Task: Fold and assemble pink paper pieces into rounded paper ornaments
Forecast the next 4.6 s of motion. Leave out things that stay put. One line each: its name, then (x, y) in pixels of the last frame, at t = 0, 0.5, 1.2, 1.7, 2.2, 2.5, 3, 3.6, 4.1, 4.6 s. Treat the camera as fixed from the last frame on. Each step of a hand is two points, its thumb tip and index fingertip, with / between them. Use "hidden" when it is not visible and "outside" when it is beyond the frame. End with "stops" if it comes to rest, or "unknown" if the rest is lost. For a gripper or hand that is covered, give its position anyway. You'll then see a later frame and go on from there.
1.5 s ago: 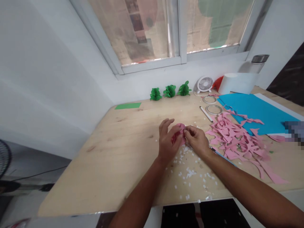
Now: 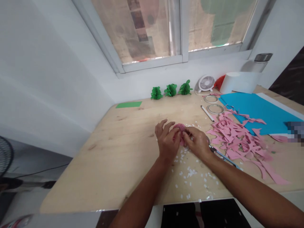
pink layered paper flower ornament: (180, 133) (180, 133) (188, 124) (185, 125) stops
left hand: (178, 132)/(180, 130) (176, 132)/(179, 132) (187, 140)/(190, 141) (184, 135)/(184, 133) stops
right hand: (184, 134)/(180, 133) (183, 135)/(179, 134) (196, 121)/(193, 123) (191, 123)/(189, 124) (189, 124)/(188, 125) (189, 124)/(188, 125) (189, 125)/(188, 126) (189, 126)/(188, 127) stops

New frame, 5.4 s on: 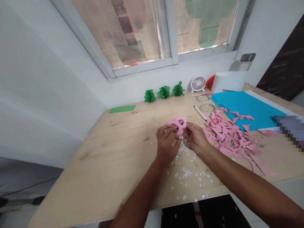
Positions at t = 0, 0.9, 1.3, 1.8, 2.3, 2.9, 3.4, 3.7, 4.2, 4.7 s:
pink layered paper flower ornament: (178, 125) (176, 128) (176, 129) (175, 131) (175, 133) (174, 132) stops
left hand: (180, 139)/(179, 141) (176, 137)/(175, 128) (175, 136)/(175, 127) (173, 135)/(172, 127) (168, 133)/(167, 126) (160, 130)/(159, 131) (159, 131)/(160, 128) (160, 131)/(160, 131) (177, 138)/(175, 137) (170, 136)/(173, 133)
right hand: (185, 123)/(185, 125) (180, 127)/(179, 129) (180, 127)/(178, 128) (178, 130)/(177, 128) (178, 131)/(177, 131) (179, 129)/(178, 128) unknown

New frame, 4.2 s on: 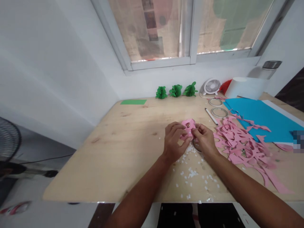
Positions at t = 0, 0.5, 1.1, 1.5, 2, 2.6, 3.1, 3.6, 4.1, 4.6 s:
pink layered paper flower ornament: (188, 129) (188, 130) (186, 129) (185, 130) (186, 130) (187, 130) (184, 132) (183, 136) (185, 132) (186, 130)
left hand: (189, 137)/(188, 136) (182, 134)/(186, 131) (185, 134)/(185, 130) (183, 133)/(184, 129) (184, 133)/(181, 136) (178, 129)/(179, 129) (185, 132)/(183, 128) (178, 131)/(180, 132) (183, 134)/(186, 134) (186, 135)/(188, 135)
right hand: (191, 128)/(192, 127) (191, 129)/(191, 127) (189, 130)/(188, 127) (190, 129)/(187, 129) (190, 129)/(188, 129) (191, 129)/(189, 129) (188, 133)/(186, 132) (186, 135)/(185, 135) (188, 132)/(188, 133) (190, 130)/(189, 131)

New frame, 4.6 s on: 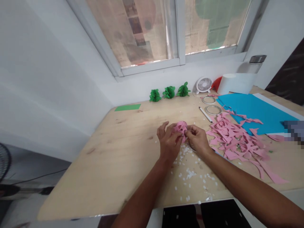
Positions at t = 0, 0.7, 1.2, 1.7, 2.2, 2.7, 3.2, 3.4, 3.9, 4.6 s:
left hand: (181, 136)/(182, 136) (180, 135)/(181, 135) (180, 136)/(180, 137) (180, 136)/(181, 135) (179, 136)/(180, 136) (181, 138)/(181, 140) (172, 132)/(172, 130) (171, 131)/(170, 127) (179, 136)/(171, 121) (175, 132)/(174, 129)
right hand: (184, 131)/(184, 132) (184, 130)/(184, 130) (183, 132)/(183, 131) (184, 130)/(184, 129) (183, 130)/(183, 130) (189, 125)/(190, 125) (187, 127)/(187, 125) (185, 128)/(185, 126) (183, 131)/(181, 130) (179, 135)/(178, 134)

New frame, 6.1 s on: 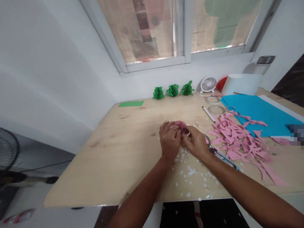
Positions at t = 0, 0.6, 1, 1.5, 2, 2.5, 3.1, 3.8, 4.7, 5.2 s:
pink layered paper flower ornament: (180, 128) (181, 129) (183, 127) (185, 125) (186, 125) (187, 123) (187, 125) (187, 126) (182, 123) (183, 124)
left hand: (179, 131)/(181, 128) (179, 136)/(184, 124) (181, 134)/(178, 122) (185, 136)/(184, 125) (184, 137)/(187, 128) (187, 138)/(190, 131) (186, 137)/(187, 128) (184, 136)/(187, 127) (183, 133)/(179, 122) (183, 133)/(179, 123)
right hand: (184, 135)/(181, 130) (184, 130)/(185, 131) (188, 127)/(189, 127) (191, 125)/(192, 126) (189, 126)/(188, 124) (187, 128)/(189, 126) (191, 123)/(191, 124) (188, 126)/(189, 126) (183, 132)/(183, 125) (184, 133)/(184, 124)

